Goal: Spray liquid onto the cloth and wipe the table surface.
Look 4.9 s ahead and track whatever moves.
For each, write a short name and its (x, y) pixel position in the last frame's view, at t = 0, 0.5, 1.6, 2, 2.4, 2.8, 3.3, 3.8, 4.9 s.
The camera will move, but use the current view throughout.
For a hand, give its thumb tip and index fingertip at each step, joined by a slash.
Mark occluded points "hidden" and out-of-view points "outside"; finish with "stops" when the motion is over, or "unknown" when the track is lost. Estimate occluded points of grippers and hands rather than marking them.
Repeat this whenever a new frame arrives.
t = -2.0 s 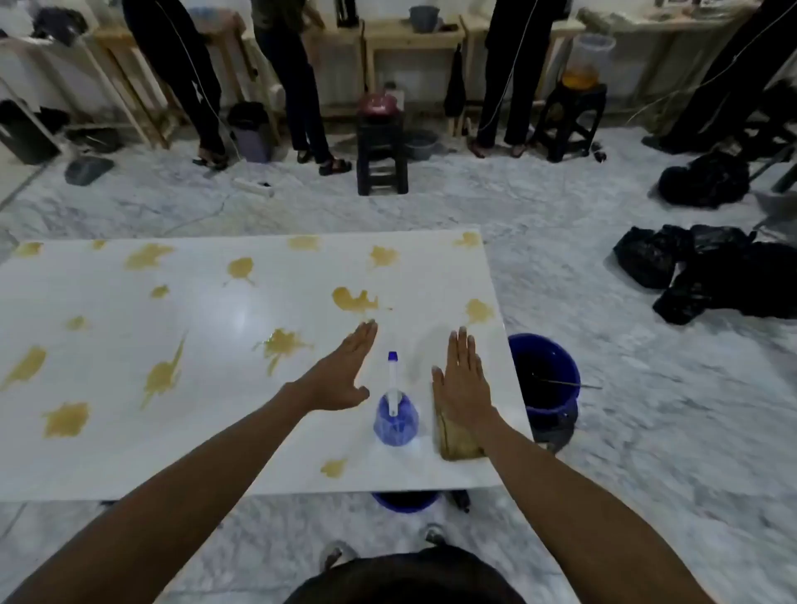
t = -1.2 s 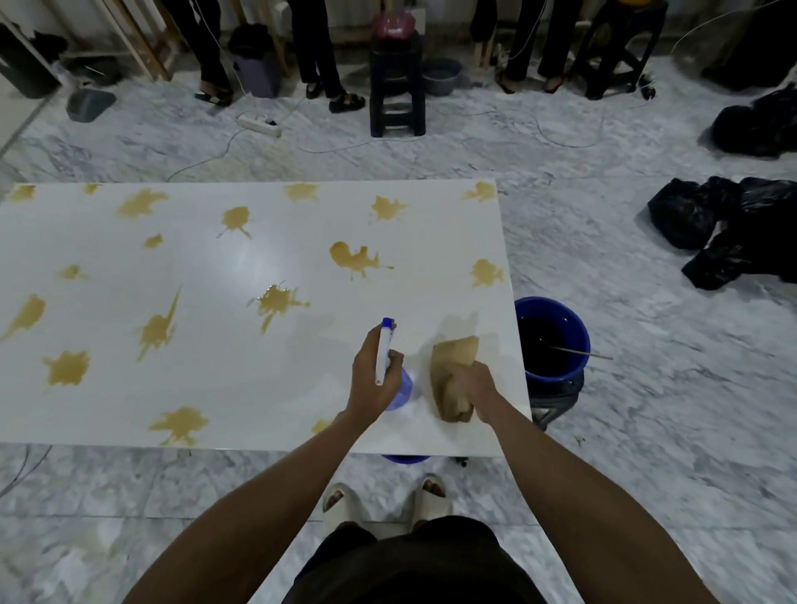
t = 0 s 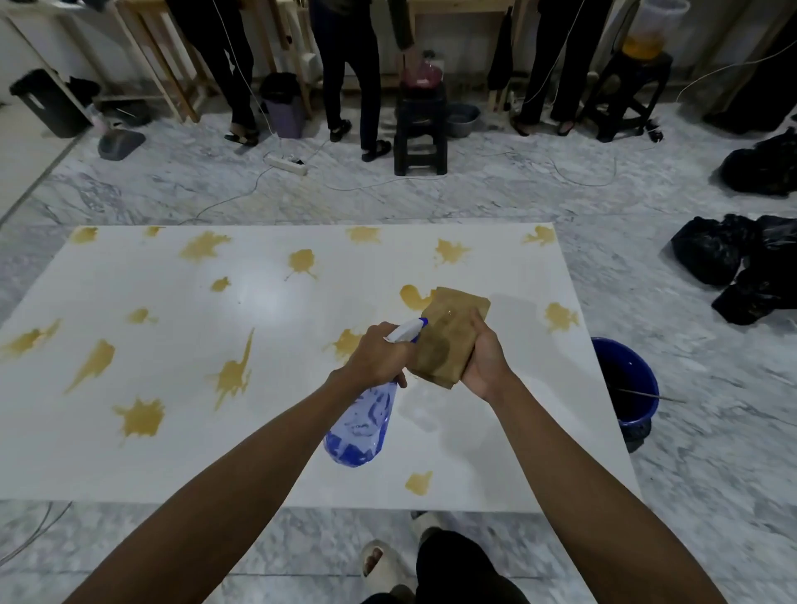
blue spray bottle with white trigger head: (370, 403) (400, 336) (383, 455) (369, 358) (362, 351) (326, 461) (261, 527) (247, 417) (211, 453)
folded tan cloth: (447, 336) (469, 292) (455, 425) (444, 247) (423, 259) (414, 392) (347, 434) (311, 333) (337, 395)
left hand: (405, 355)/(403, 360) (425, 290)/(427, 299) (405, 401)/(407, 408) (386, 310)/(392, 317) (377, 309)/(383, 311) (352, 401)/(356, 409) (300, 459)/(309, 456) (290, 349)/(283, 370) (244, 400)/(264, 395)
right hand: (474, 308)/(441, 317) (467, 279)/(460, 289) (435, 445)/(434, 417) (444, 243)/(441, 241) (411, 274)/(409, 258) (397, 416)/(395, 390) (383, 384)/(355, 384) (334, 305)/(314, 316) (318, 423)/(331, 398)

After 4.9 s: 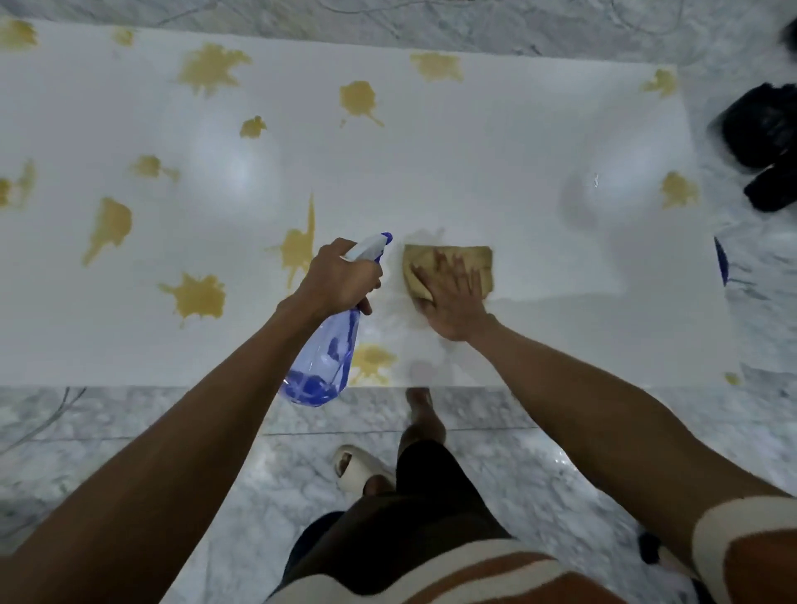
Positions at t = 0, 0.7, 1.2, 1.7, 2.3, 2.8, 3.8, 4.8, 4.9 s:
blue spray bottle with white trigger head: (331, 336) (285, 214) (262, 196) (214, 338) (173, 266) (171, 204) (17, 441) (30, 246) (39, 206)
folded tan cloth: (448, 271) (403, 103) (359, 95) (340, 272) (333, 161) (296, 98) (184, 307) (219, 185) (212, 86)
left hand: (368, 275)/(375, 270) (316, 135)/(325, 152) (283, 133)/(294, 147) (250, 277)/(265, 281) (200, 184)/(218, 196) (193, 140)/(208, 154) (66, 356)/(97, 361) (63, 154)/(86, 176) (60, 116)/(93, 144)
right hand: (418, 303)/(419, 275) (394, 77)/(390, 97) (338, 115)/(336, 92) (306, 300)/(314, 270) (327, 127)/(325, 146) (271, 119)/(276, 98) (205, 277)/(172, 279) (195, 147)/(209, 173) (196, 76)/(209, 91)

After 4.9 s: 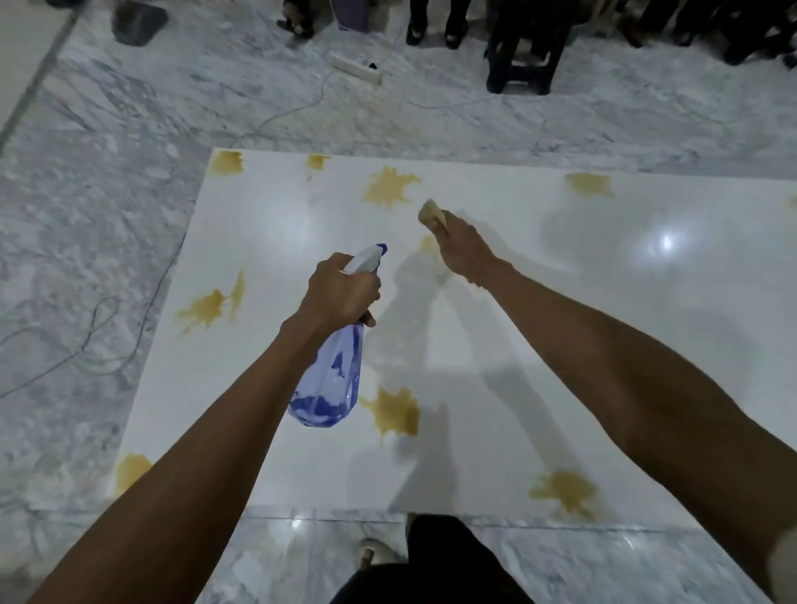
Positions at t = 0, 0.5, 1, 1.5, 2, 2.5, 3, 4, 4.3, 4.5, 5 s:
blue spray bottle with white trigger head: (334, 355) (327, 323) (285, 489) (263, 503) (295, 302) (259, 376) (200, 539) (195, 324) (147, 408) (91, 520) outside
folded tan cloth: (437, 225) (421, 205) (413, 361) (396, 412) (392, 171) (377, 282) (364, 459) (338, 225) (319, 342) (293, 442) (181, 435)
left hand: (373, 281)/(370, 292) (355, 260)/(359, 269) (329, 420)/(335, 411) (311, 431)/(319, 419) (322, 234)/(330, 247) (288, 313)/(300, 318) (244, 474)/(269, 450) (225, 262)/(241, 271) (180, 344)/(202, 347) (143, 444)/(161, 445) (6, 520)/(47, 512)
right hand: (431, 220)/(428, 227) (397, 217)/(397, 198) (386, 387)/(388, 355) (397, 405)/(399, 405) (376, 168)/(385, 167) (348, 303)/(353, 278) (331, 475)/(340, 442) (307, 243)/(316, 222) (286, 366)/(292, 336) (257, 466)/(268, 428) (213, 414)/(176, 406)

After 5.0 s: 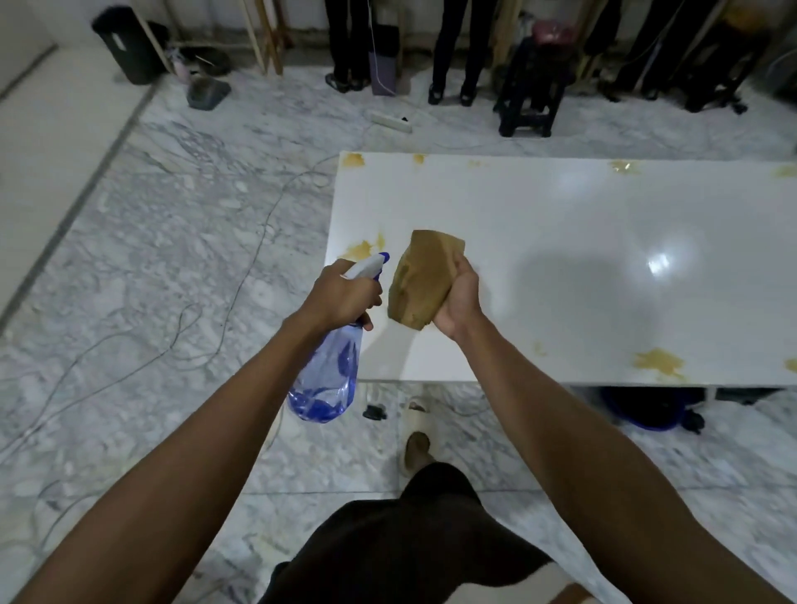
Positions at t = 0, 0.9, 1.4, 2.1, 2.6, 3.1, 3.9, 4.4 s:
blue spray bottle with white trigger head: (331, 355) (338, 232) (336, 212) (283, 289) (260, 357) (269, 329) (206, 295) (242, 232)
folded tan cloth: (423, 278) (413, 182) (410, 178) (383, 278) (364, 313) (354, 258) (287, 219) (308, 212)
left hand: (377, 282)/(378, 296) (360, 177)/(357, 196) (349, 175)/(352, 185) (313, 240)/(316, 251) (306, 287)/(307, 312) (307, 262)/(311, 271) (243, 227)/(236, 237) (267, 179)/(268, 197)
right hand: (455, 254)/(419, 259) (405, 167)/(403, 180) (387, 182)/(390, 185) (359, 295)/(357, 280) (362, 290)/(359, 301) (383, 227)/(350, 239) (312, 191)/(280, 202) (325, 180)/(305, 197)

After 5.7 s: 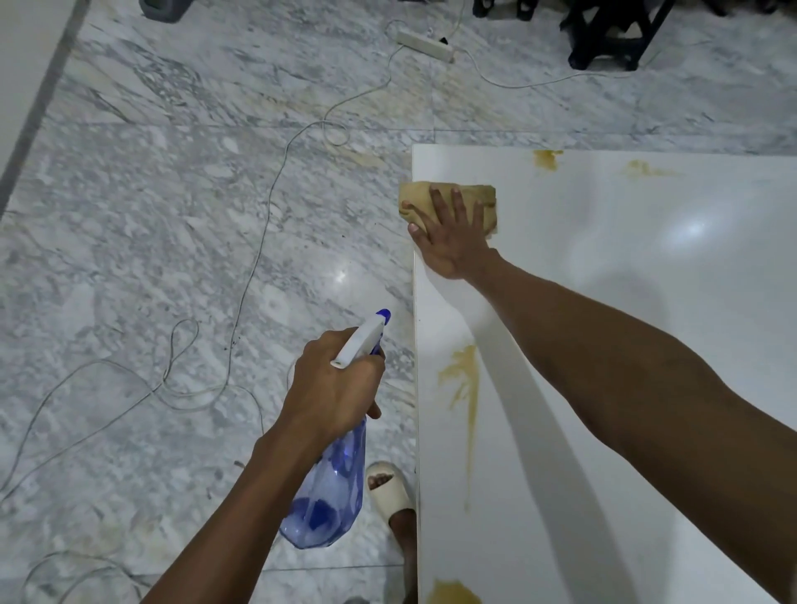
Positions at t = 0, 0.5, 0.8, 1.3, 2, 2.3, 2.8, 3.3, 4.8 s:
blue spray bottle with white trigger head: (335, 460) outside outside outside outside outside outside (271, 369) (304, 317)
folded tan cloth: (448, 208) (455, 334) (462, 446) (463, 566) outside outside (480, 437) (442, 274) (440, 194)
left hand: (369, 359)/(376, 373) (353, 553)/(357, 555) outside outside outside outside (429, 588)/outside (329, 251)/(330, 272) (330, 239)/(334, 254)
right hand: (413, 223)/(412, 214) (418, 363)/(416, 346) (418, 473)/(414, 443) outside/(416, 574) outside outside (586, 395)/(466, 373) (450, 218)/(440, 241) (411, 196)/(440, 158)

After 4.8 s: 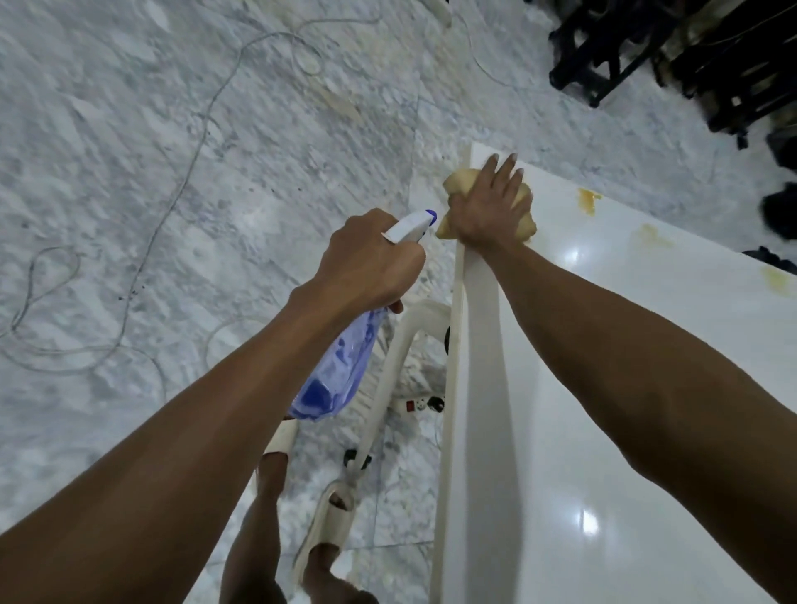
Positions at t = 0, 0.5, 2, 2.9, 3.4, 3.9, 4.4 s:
blue spray bottle with white trigger head: (349, 342) (351, 497) outside outside outside outside outside
folded tan cloth: (486, 205) (480, 322) outside outside outside outside outside
left hand: (412, 253)/(396, 266) (401, 407)/(392, 409) outside outside outside outside outside
right hand: (454, 197)/(495, 164) (447, 316)/(491, 272) outside outside outside outside outside

